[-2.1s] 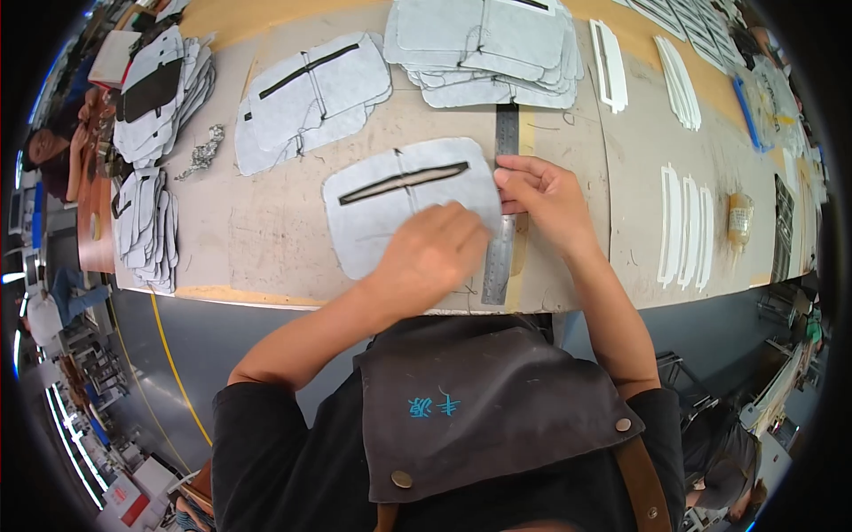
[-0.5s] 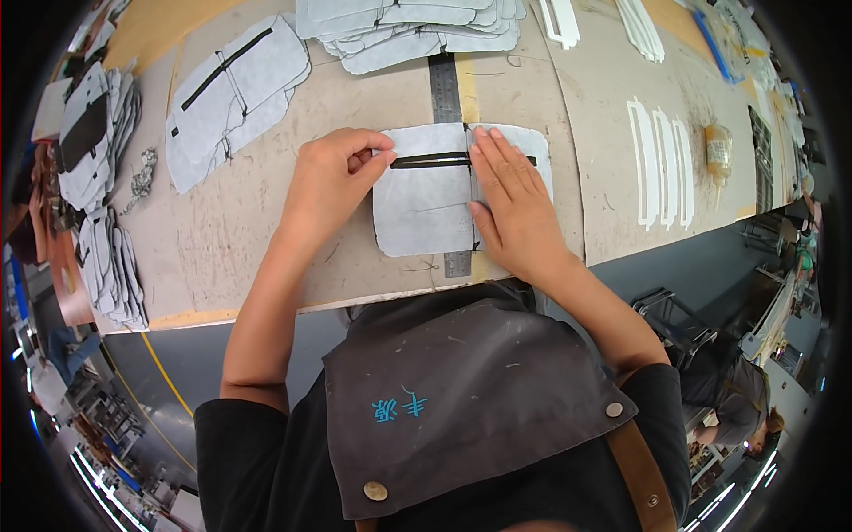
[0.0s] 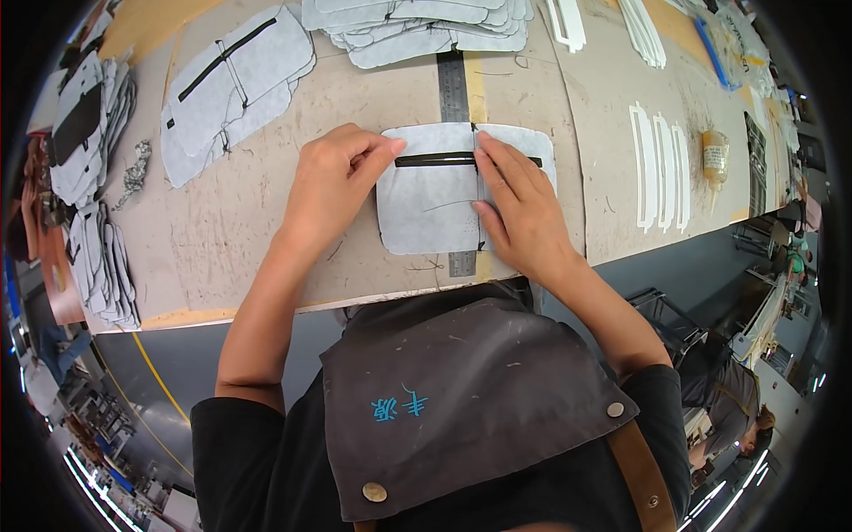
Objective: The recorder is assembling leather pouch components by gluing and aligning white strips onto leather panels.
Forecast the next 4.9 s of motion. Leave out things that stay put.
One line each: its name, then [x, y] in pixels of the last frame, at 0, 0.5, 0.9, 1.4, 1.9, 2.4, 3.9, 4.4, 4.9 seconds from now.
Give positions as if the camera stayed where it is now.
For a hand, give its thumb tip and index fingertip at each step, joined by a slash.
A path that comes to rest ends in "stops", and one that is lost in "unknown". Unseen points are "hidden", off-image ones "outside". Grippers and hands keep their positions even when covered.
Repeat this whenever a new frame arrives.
white slotted strip: [644, 168] [644, 168] [644, 168] [644, 168] [644, 168] [644, 168] [632, 148] [604, 153] [491, 139]
left hand: [383, 158]/[383, 149] [369, 149]/[373, 137] [444, 211]/[446, 142] [486, 215]/[475, 134] [484, 232]/[479, 144] [474, 236]/[472, 144] [629, 205]/[634, 196] [570, 139]/[563, 134] [388, 123]/[387, 127]
right hand: [480, 205]/[480, 159] [477, 208]/[477, 157] [471, 212]/[473, 155] [470, 209]/[469, 158] [499, 195]/[513, 141] [500, 201]/[538, 143] [645, 234]/[629, 217] [648, 169]/[648, 142] [564, 151]/[560, 154]

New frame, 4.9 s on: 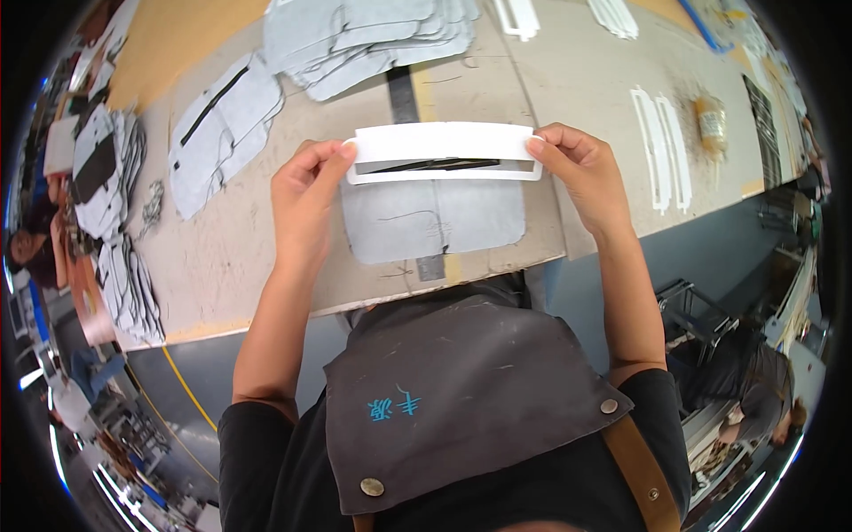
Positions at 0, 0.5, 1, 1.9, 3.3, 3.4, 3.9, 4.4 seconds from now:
white slotted strip: [445, 146] [431, 159] stops
left hand: [348, 148]/[351, 151] [354, 172]/[347, 174] [357, 170]/[348, 174] [360, 172]/[346, 175] [354, 174]/[340, 178] [354, 174]/[340, 178] [329, 209]/[350, 187] [327, 209]/[342, 189]
right hand: [528, 144]/[526, 148] [509, 143]/[513, 149] [507, 138]/[515, 145] [511, 140]/[519, 147] [540, 176]/[521, 153] [536, 184]/[513, 159] [535, 191]/[518, 163] [535, 180]/[528, 160]

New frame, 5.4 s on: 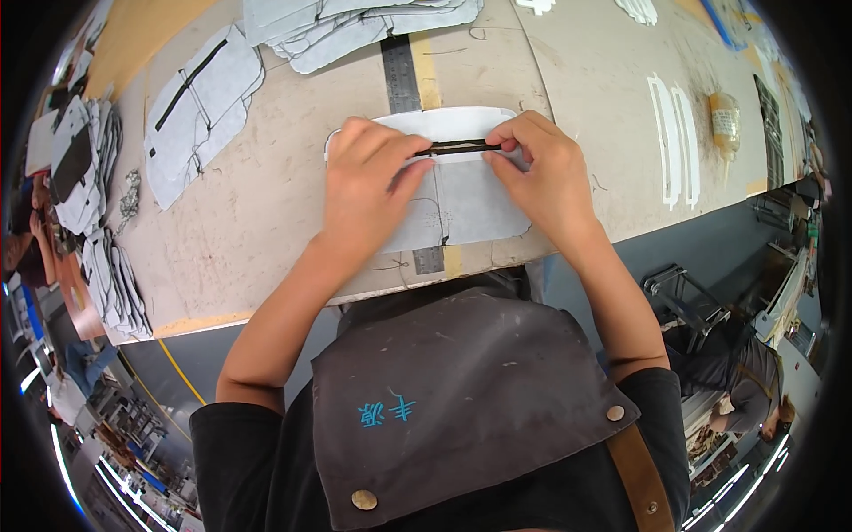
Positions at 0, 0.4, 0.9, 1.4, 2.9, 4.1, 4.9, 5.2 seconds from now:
left hand: [420, 165]/[421, 151] [367, 176]/[362, 168] [369, 179]/[363, 171] [408, 219]/[425, 173] [421, 141]/[425, 118] [435, 114]/[414, 120] [435, 110]/[409, 110] [430, 109]/[405, 108]
right hand: [495, 156]/[499, 146] [455, 171]/[451, 160] [451, 196]/[433, 174] [472, 219]/[455, 172] [447, 149]/[443, 110] [493, 175]/[482, 152] [488, 176]/[477, 150] [488, 172]/[476, 145]

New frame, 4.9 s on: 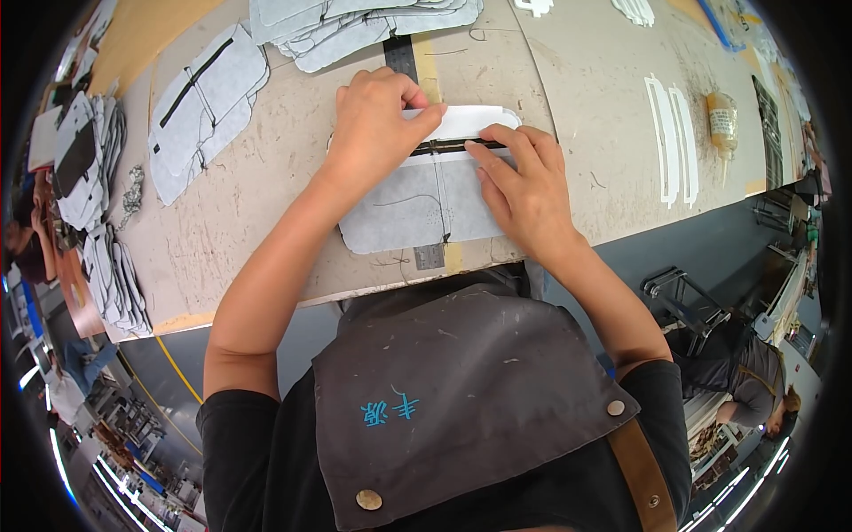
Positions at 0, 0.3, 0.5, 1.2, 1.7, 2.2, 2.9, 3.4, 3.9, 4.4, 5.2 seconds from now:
grey leather panel with black slit: [433, 180] [433, 180] [433, 180] [433, 180] [433, 180] [433, 180] [433, 180] [433, 180] [433, 180] [433, 180] [463, 198]
white slotted strip: [433, 133] [432, 132] [431, 133] [429, 132] [429, 135] [429, 135] [429, 135] [429, 135] [429, 135] [429, 135] [463, 149]
left hand: [435, 110]/[410, 110] [430, 109]/[405, 108] [430, 112]/[408, 108] [424, 115]/[413, 101] [349, 147]/[344, 129] [410, 172]/[423, 130] [360, 202]/[353, 142] [336, 215]/[348, 175] [326, 217]/[332, 184] [422, 174]/[421, 117] [445, 156]/[429, 154]
right hand: [487, 174]/[476, 149] [488, 170]/[475, 144] [477, 174]/[453, 150] [472, 172]/[443, 152] [476, 170]/[448, 137] [459, 175]/[440, 129] [505, 177]/[507, 115] [534, 181]/[524, 142] [528, 186]/[521, 146] [476, 168]/[472, 110] [535, 151]/[531, 135]

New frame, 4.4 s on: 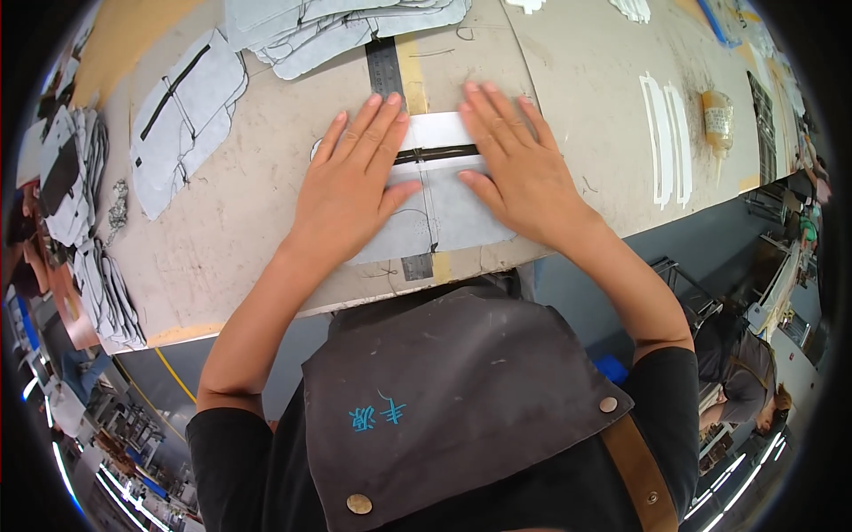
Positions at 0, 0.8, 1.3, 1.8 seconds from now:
grey leather panel with black slit: [423, 186] [450, 206] [446, 214] [444, 205]
white slotted strip: [419, 141] [451, 157] [438, 165] [435, 157]
left hand: [408, 178]/[406, 120] [431, 163]/[415, 161] [422, 160]/[402, 173] [455, 140]/[450, 140]
right hand: [463, 172]/[460, 112] [524, 157]/[521, 139] [522, 169]/[517, 136] [522, 157]/[512, 128]

